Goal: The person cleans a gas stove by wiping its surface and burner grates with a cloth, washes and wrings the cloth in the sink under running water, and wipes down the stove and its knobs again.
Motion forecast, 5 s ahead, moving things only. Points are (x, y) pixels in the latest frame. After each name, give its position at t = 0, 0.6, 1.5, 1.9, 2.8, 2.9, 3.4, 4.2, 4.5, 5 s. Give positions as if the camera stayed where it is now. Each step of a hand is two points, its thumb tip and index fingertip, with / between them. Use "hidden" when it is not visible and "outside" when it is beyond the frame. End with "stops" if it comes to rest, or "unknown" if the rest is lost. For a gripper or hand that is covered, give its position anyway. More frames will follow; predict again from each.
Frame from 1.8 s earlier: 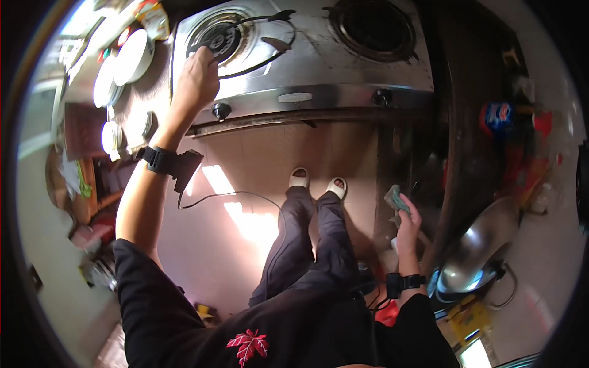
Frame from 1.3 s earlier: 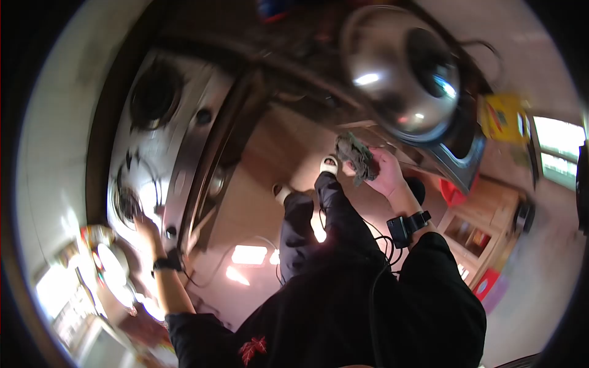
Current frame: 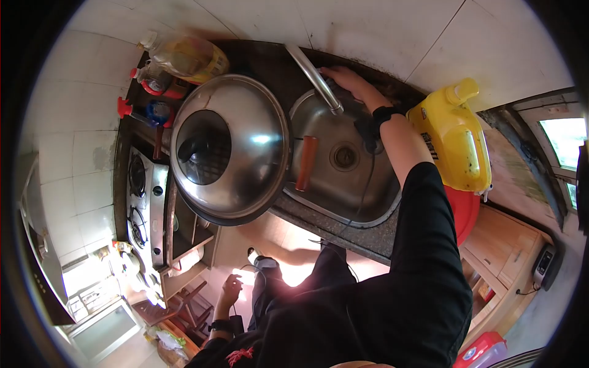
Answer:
green cleaning cloth: hidden hidden (337, 150) (342, 145) (346, 142) (348, 144) (349, 139) (345, 140) (342, 152) (348, 142)
brown stringy rag: hidden hidden (359, 133) (394, 160) (407, 193) stops
left hand: (239, 281)/(241, 278) (263, 257)/(264, 253) (323, 145)/(323, 140) (335, 138)/(335, 134) (337, 132)/(343, 130) (339, 133)/(344, 133) (339, 128)/(341, 128) (343, 135)/(340, 125) (337, 130)/(343, 127) (333, 129)/(336, 134)
right hand: (322, 68)/(323, 75) (328, 81)/(332, 76) (358, 141)/(362, 132) (400, 169)/(409, 160) (358, 134)/(364, 129) (358, 134)/(361, 130) (363, 140)/(364, 136) (360, 132)/(357, 127) (353, 141)/(352, 131) (356, 145)/(358, 137)

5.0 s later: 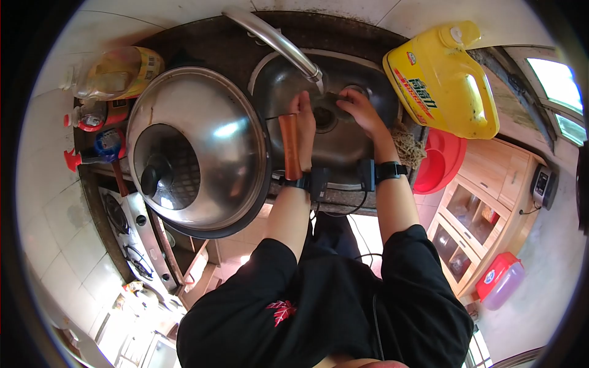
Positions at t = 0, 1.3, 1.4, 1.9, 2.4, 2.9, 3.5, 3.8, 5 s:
left hand: (305, 94)/(308, 98) (310, 97)/(298, 91) (311, 99)/(297, 94) (315, 96)/(311, 93) (315, 94)/(315, 90) (320, 97)/(323, 96) (308, 96)/(315, 93) (318, 91)/(318, 87) (308, 93)/(316, 93)
right hand: (335, 105)/(334, 95) (334, 94)/(344, 89) (333, 94)/(343, 92) (331, 96)/(337, 99) (312, 99)/(320, 94) (322, 94)/(322, 97) (327, 104)/(327, 104) (323, 84)/(321, 88) (339, 88)/(329, 93)

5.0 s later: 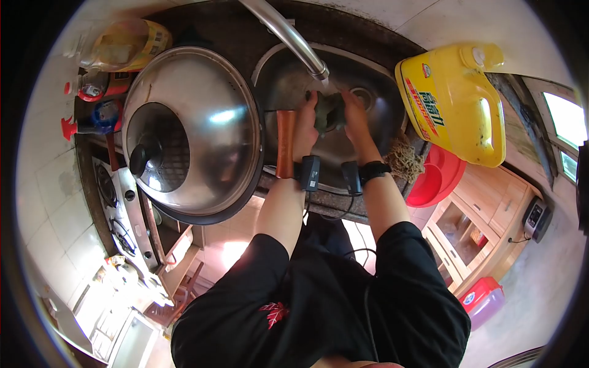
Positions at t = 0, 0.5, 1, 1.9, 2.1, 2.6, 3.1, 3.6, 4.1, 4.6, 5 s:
green cleaning cloth: (329, 111) (322, 104) (327, 104) (333, 106) (329, 105) (327, 99) (324, 94) (325, 95) (325, 94) (324, 95) (341, 99)
left hand: (313, 90)/(322, 90) (310, 87)/(323, 90) (315, 94)/(333, 94) (318, 90)/(327, 90) (318, 85)/(329, 86) (317, 87)/(337, 86) (316, 92)/(331, 92) stops
right hand: (346, 89)/(335, 92) (323, 99)/(331, 90) (317, 100)/(319, 96) (326, 103)/(331, 96) (331, 96)/(334, 92) (316, 97)/(322, 90) (313, 92)/(316, 87) (315, 93)/(318, 93) (314, 92)/(318, 88) (316, 91)/(317, 89) (354, 84)/(341, 80)

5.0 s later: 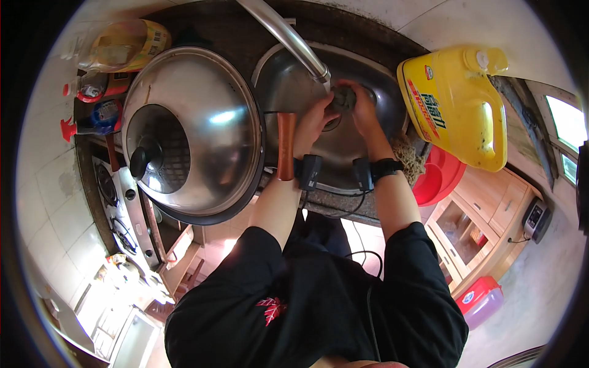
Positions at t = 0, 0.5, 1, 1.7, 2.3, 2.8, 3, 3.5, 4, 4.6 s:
green cleaning cloth: (342, 98) (339, 100) (347, 101) (336, 111) (338, 107) (340, 114) (340, 108) (342, 110) (323, 95) (335, 125)
left hand: (325, 93)/(333, 94) (323, 88)/(330, 88) (328, 98)/(331, 96) (324, 96)/(328, 89) (312, 92)/(312, 85) (326, 104)/(335, 105) (320, 95)/(320, 89) (320, 100)/(328, 98) (317, 89)/(330, 93) (313, 95)/(324, 95)
right hand: (355, 84)/(342, 79) (349, 101)/(343, 91) (364, 93)/(360, 81) (341, 102)/(341, 98) (357, 94)/(354, 87) (356, 94)/(351, 85) (349, 92)/(347, 89) (350, 94)/(345, 86) (324, 107)/(327, 88) (343, 120)/(346, 112)

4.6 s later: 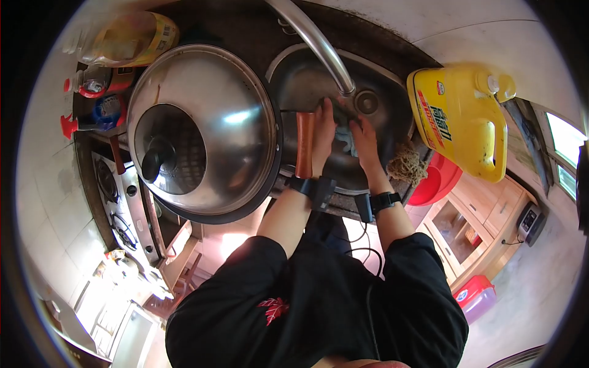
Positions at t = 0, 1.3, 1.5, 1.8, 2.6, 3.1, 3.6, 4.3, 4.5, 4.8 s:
green cleaning cloth: (344, 129) (341, 107) (342, 104) (348, 115) (339, 111) (343, 107) (335, 101) (340, 99) (344, 102) (332, 108)
left hand: (325, 99)/(335, 98) (335, 97)/(343, 101) (332, 94)/(340, 97) (330, 93)/(337, 92) (327, 96)/(338, 94) (333, 87)/(346, 86) (329, 94)/(340, 93) (335, 95)/(345, 95) (333, 92)/(346, 90) (336, 89)/(354, 88)
right hand: (352, 124)/(355, 116) (341, 106)/(340, 108) (346, 100)/(343, 104) (360, 97)/(356, 102) (344, 98)/(345, 84) (340, 113)/(333, 96) (320, 100)/(325, 95) (327, 98)/(332, 95) (332, 101)/(337, 94) (321, 106)/(325, 95)

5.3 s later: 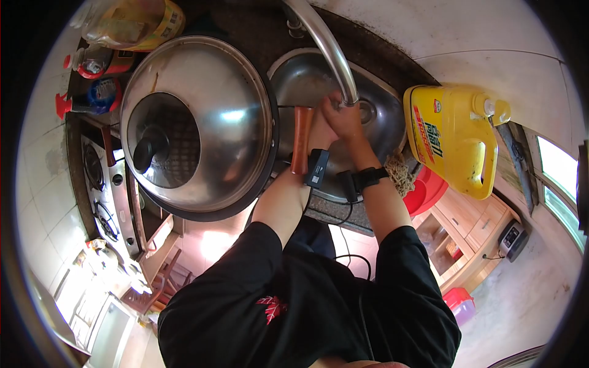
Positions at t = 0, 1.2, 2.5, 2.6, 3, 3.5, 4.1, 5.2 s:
green cleaning cloth: (337, 106) (331, 128) (333, 172) (338, 175) (271, 234) (190, 302) hidden (339, 210)
left hand: (328, 98)/(344, 98) (327, 106)/(334, 112) (336, 150)/(343, 155) (339, 153)/(342, 161) (378, 169)/(371, 164) (177, 281)/(186, 287) (200, 319)/(206, 316) (329, 196)/(348, 194)
right hand: (323, 100)/(329, 97) (328, 40)/(326, 66) (397, 254)/(372, 260) (372, 200)/(363, 188) (360, 201)/(363, 186) (181, 315)/(171, 307) (194, 300)/(198, 285) (345, 196)/(327, 191)

